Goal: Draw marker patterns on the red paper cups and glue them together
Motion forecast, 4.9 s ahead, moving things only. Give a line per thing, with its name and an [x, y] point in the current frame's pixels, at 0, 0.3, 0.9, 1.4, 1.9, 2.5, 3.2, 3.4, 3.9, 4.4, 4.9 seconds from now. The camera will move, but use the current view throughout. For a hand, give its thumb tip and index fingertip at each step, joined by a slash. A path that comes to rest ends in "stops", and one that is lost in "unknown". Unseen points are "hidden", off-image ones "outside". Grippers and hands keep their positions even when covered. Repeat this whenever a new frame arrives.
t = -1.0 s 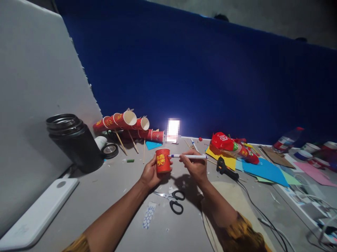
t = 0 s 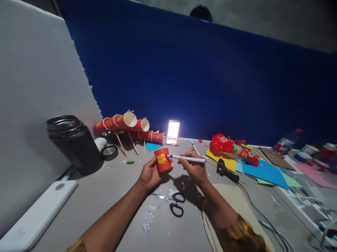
white marker with blue tip: [186, 158] [189, 157] [186, 159] [185, 159] [187, 157] [186, 159] [191, 156] [191, 155] [192, 154] [195, 152] [190, 157]
left hand: [157, 155]/[166, 153] [157, 155]/[165, 152] [156, 155]/[167, 154] [157, 154]/[166, 154] [156, 154]/[166, 153] [156, 155]/[165, 153] [158, 156]/[168, 156] [159, 156]/[169, 156] [159, 156]/[170, 156] [160, 158]/[168, 155] [163, 162]/[167, 153]
right hand: [179, 158]/[180, 158] [181, 157]/[182, 156] [179, 159]/[180, 159] [180, 159]/[181, 160] [181, 158]/[182, 160] [180, 160]/[180, 162] [183, 156]/[184, 158] [184, 155]/[185, 157] [186, 153]/[187, 156] [189, 150]/[190, 152] [184, 156]/[183, 156]

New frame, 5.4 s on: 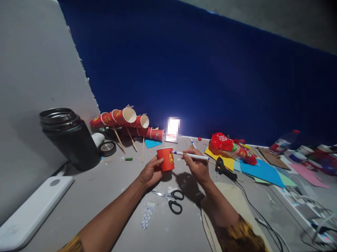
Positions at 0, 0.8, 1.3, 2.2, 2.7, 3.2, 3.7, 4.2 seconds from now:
right hand: [184, 154]/[183, 154] [185, 154]/[184, 154] [189, 150]/[188, 151] [187, 152]/[187, 154] [187, 153]/[186, 154] [183, 157]/[184, 161] [184, 157]/[185, 161] [186, 155]/[186, 159]

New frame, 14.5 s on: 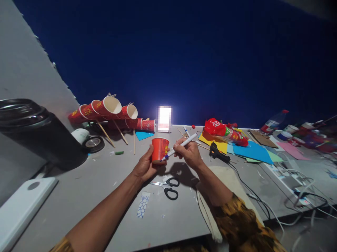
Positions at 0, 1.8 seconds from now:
right hand: [173, 145]/[175, 150] [178, 140]/[177, 145]

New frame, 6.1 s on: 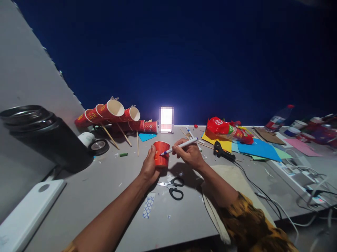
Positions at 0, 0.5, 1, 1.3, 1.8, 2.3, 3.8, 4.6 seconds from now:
white marker with blue tip: [180, 146] [180, 150] [181, 145] [184, 143] [182, 148] [184, 142] [185, 142] [183, 145]
right hand: [173, 147]/[175, 152] [172, 151]/[174, 155] [174, 146]/[176, 150] [178, 142]/[178, 147] [175, 146]/[177, 152] [177, 143]/[178, 147] [177, 142]/[177, 146] [176, 145]/[177, 149]

